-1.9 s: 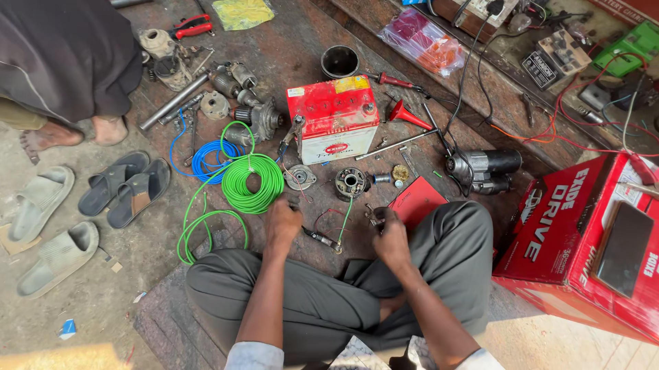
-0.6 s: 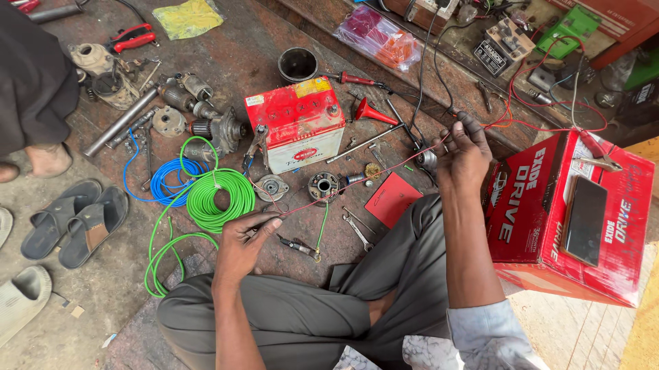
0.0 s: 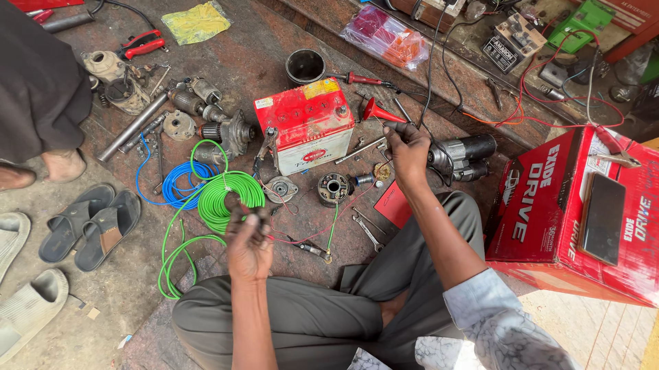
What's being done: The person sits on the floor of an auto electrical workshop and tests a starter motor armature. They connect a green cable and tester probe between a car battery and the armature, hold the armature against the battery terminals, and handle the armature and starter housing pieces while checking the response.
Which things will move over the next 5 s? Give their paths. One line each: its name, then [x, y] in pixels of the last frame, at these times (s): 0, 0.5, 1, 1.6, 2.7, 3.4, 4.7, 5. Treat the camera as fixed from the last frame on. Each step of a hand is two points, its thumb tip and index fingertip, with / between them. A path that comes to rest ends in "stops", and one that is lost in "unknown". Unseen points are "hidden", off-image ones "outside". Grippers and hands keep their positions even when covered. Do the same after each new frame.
thin red test wire: [336, 221] [360, 205] [361, 208] [366, 210] [368, 209] [366, 210] [358, 207] [358, 207]
left hand: [253, 217]/[248, 206] [318, 218]/[318, 216] [324, 213]/[321, 204] [329, 219]/[328, 206] [331, 217]/[327, 207] [331, 218]/[326, 208] [319, 230]/[317, 217] [319, 227]/[317, 217]
right hand: [385, 130]/[385, 130] [356, 118]/[357, 110] [353, 125]/[346, 111] [353, 128]/[350, 115] [361, 132]/[360, 118] [371, 122]/[373, 113] [348, 137]/[347, 124] [353, 132]/[354, 123]

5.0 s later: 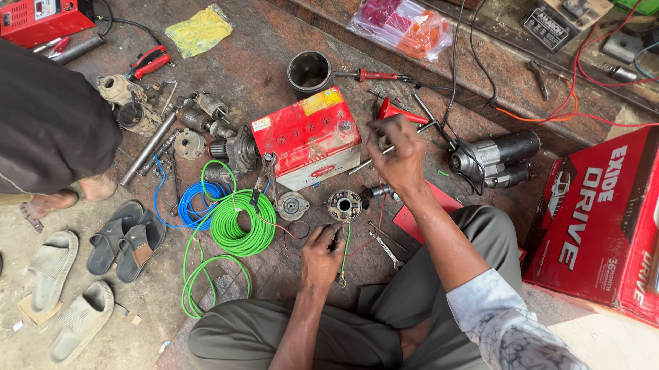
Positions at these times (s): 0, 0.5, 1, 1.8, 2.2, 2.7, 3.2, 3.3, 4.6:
left hand: [341, 234]/[339, 223] [338, 229]/[337, 220] [333, 207]/[330, 190] [335, 198]/[332, 185] [336, 197]/[334, 183] [337, 197]/[333, 182] [343, 198]/[338, 185] stops
right hand: [372, 133]/[373, 123] [368, 135]/[366, 124] [368, 137]/[366, 126] [370, 135]/[370, 123] [368, 137]/[368, 128] [392, 115]/[394, 106] [362, 137]/[363, 130] [386, 118]/[386, 112] [386, 164]/[388, 157]

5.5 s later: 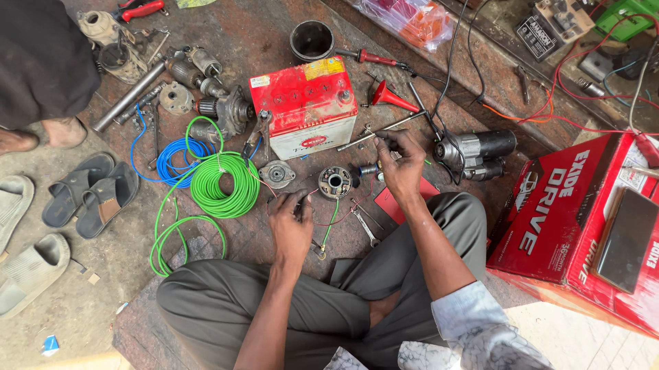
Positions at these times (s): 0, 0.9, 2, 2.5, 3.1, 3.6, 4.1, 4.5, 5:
thin red test wire: [348, 213] [356, 204] [357, 205] [356, 189] [326, 149] [293, 164] [290, 165] [291, 168] [303, 156]
left hand: [308, 199]/[305, 190] [318, 200]/[311, 187] [319, 197]/[308, 189] [306, 187]/[303, 181] [319, 89]/[317, 82] stops
right hand: [376, 140]/[380, 133] [347, 121]/[346, 113] [373, 114]/[377, 110] [383, 133]/[388, 129] [391, 157]/[393, 139] [351, 170]/[351, 163] [356, 167]/[358, 159] [350, 171]/[351, 162] [349, 177]/[353, 171]

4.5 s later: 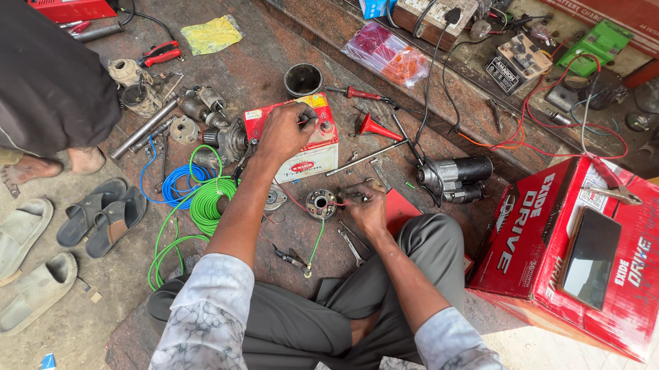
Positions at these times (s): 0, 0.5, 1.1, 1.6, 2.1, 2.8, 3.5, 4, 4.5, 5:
thin red test wire: [287, 193] [299, 182] [290, 184] [287, 185] [294, 183] [292, 184] [298, 174] [310, 168] [307, 171] [301, 175]
right hand: [344, 197]/[345, 188] [344, 203]/[348, 197] [336, 220]/[341, 216] [330, 201]/[331, 194] [327, 187]/[332, 185] [349, 186]/[351, 182] [339, 209]/[344, 209] [351, 195]/[358, 199] [346, 198]/[351, 200] [345, 200]/[347, 197]

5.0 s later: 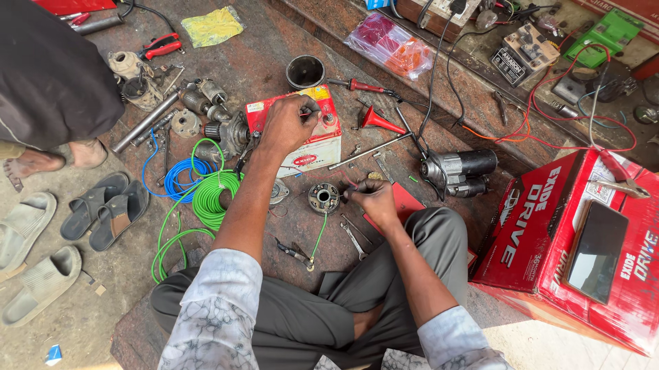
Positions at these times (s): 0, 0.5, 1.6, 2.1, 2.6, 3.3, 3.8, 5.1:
thin red test wire: [304, 170] [303, 172] [306, 181] [302, 182] [305, 175] [308, 178] [339, 191] [367, 249]
left hand: [317, 117]/[313, 111] [316, 117]/[312, 110] [317, 116]/[314, 112] [315, 116]/[314, 110] [315, 118]/[313, 110] [318, 117]/[313, 111] [270, 133]/[258, 117] [228, 300]/[225, 288]
right hand: [348, 194]/[350, 192] [346, 192]/[350, 190] [359, 189]/[358, 181] [354, 189]/[353, 181] [356, 193]/[360, 191] [382, 170]/[384, 164] [402, 167]/[405, 163] [501, 195]/[506, 197]

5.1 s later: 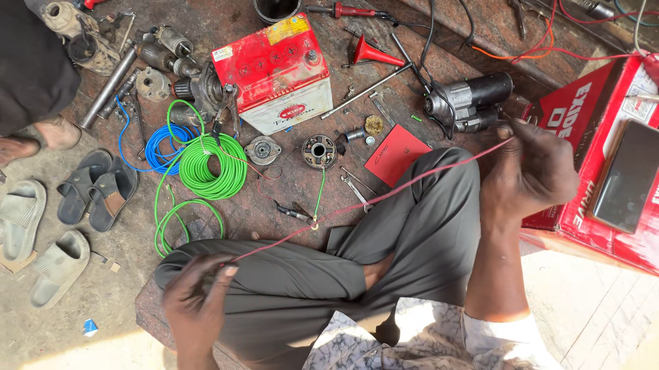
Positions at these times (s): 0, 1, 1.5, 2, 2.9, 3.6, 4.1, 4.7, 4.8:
thin red test wire: [369, 202] [326, 217] [329, 207] [317, 183] [356, 173] stops
left hand: [232, 269]/[228, 258] [246, 212]/[247, 202] [288, 172]/[287, 160] [225, 170]/[227, 166] [309, 183]/[306, 179] [321, 203]/[317, 197] [322, 203]/[318, 195] [320, 199]/[315, 190] [318, 198]/[313, 190]
right hand: [516, 125]/[522, 128] [397, 160]/[406, 147] [349, 179]/[354, 159] [401, 141]/[412, 131] [345, 57]/[350, 45] [334, 66]/[337, 57] [334, 67]/[338, 61] [334, 66]/[340, 68] [334, 67]/[340, 68]

